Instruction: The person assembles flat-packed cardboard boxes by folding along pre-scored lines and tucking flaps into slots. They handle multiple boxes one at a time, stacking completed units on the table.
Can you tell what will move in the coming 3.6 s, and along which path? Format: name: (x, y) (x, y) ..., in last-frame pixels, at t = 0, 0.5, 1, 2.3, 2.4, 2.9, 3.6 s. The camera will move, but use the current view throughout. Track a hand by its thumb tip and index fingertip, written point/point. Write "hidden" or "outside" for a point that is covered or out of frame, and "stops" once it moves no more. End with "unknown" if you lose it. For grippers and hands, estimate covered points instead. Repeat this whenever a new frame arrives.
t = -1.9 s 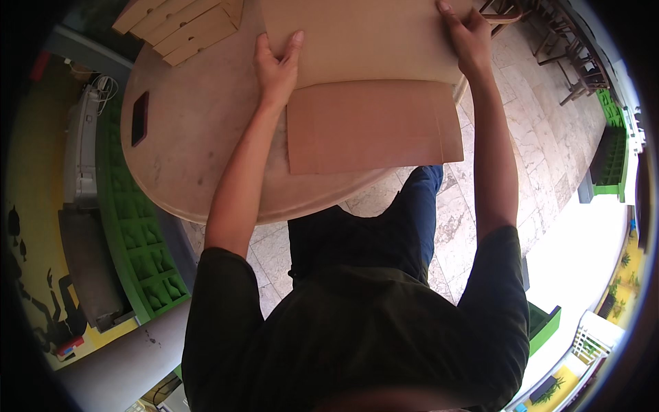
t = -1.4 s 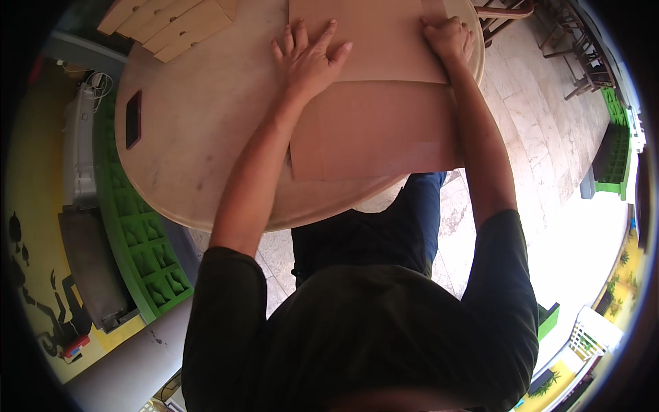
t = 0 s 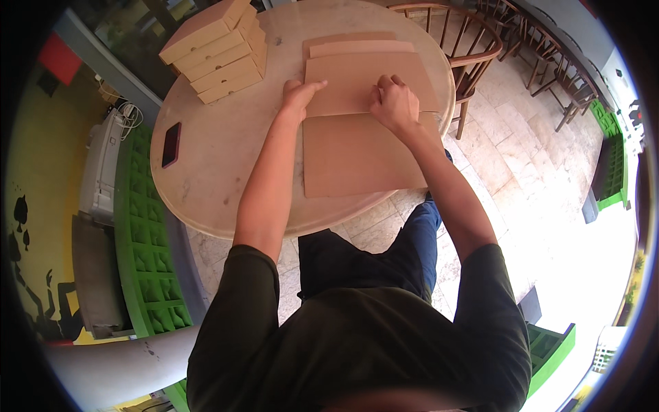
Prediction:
flat brown cardboard box blank: (362, 80) (364, 77) (401, 145) (294, 137) (300, 146) (313, 144) (315, 139)
left hand: (327, 83)/(317, 81) (323, 76)/(320, 71) (425, 224)/(421, 205) (182, 174)/(177, 159) (192, 175)/(187, 161) (246, 151)/(230, 133) (402, 143)/(403, 131)
right hand: (377, 89)/(381, 90) (394, 99)/(400, 99) (524, 122)/(494, 111) (405, 100)/(406, 82) (402, 104)/(401, 85) (441, 151)/(426, 138) (419, 123)/(423, 121)

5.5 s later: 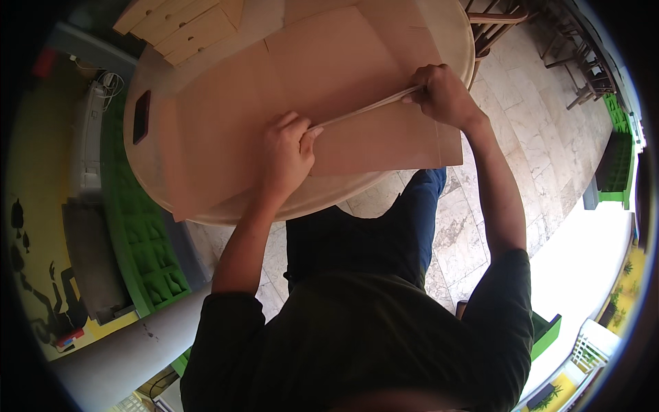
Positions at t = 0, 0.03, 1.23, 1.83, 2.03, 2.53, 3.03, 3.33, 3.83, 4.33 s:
flat brown cardboard box blank: (288, 101) (289, 101) (280, 98) (275, 92) (304, 79) (330, 74) (331, 78) (331, 77) (356, 64) (354, 61)
left hand: (317, 128)/(307, 123) (314, 126)/(305, 120) (352, 129)/(338, 101) (328, 129)/(301, 84) (314, 124)/(300, 95) (351, 110)/(345, 101) (352, 116)/(349, 104) (364, 129)/(353, 104) (312, 144)/(309, 132) (291, 151)/(285, 141)
right hand: (410, 101)/(412, 89) (410, 97)/(413, 86) (323, 63)/(325, 53) (362, 84)/(355, 71) (403, 63)/(399, 54) (440, 121)/(435, 115) (438, 120)/(431, 109) (424, 120)/(411, 102) (456, 94)/(437, 65) (376, 108)/(371, 101)

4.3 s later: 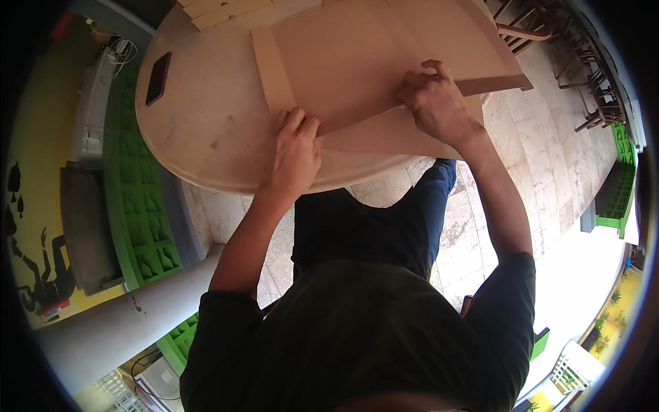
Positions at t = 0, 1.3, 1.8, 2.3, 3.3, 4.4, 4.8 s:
left hand: (321, 132)/(316, 121) (342, 126)/(333, 104) (282, 151)/(292, 125) (290, 125)/(287, 130) (278, 121)/(261, 114) outside (156, 37)/(143, 23)
right hand: (410, 102)/(405, 95) (317, 52)/(318, 33) (307, 94)/(314, 84) (337, 127)/(326, 120) (318, 140)/(317, 131) unknown

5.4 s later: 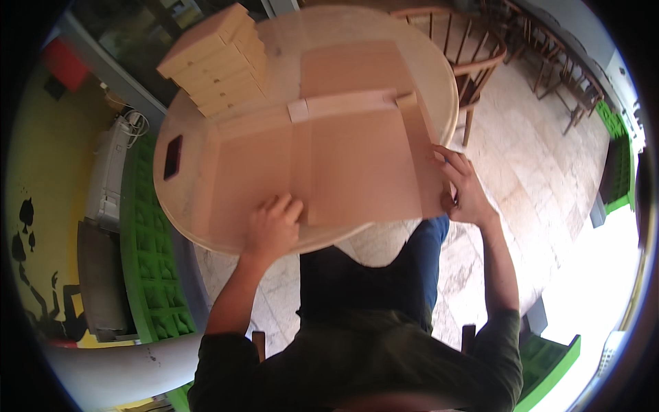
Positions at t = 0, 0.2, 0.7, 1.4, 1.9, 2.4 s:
left hand: (291, 220)/(297, 207) (280, 213)/(286, 200) (333, 230)/(341, 194) (402, 231)/(408, 193) (390, 221)/(408, 190) (380, 215)/(398, 187)
right hand: (450, 195)/(436, 158) (449, 213)/(435, 187) (431, 214)/(420, 201) (421, 192)/(435, 185) (424, 188)/(434, 178) (422, 182)/(427, 161)

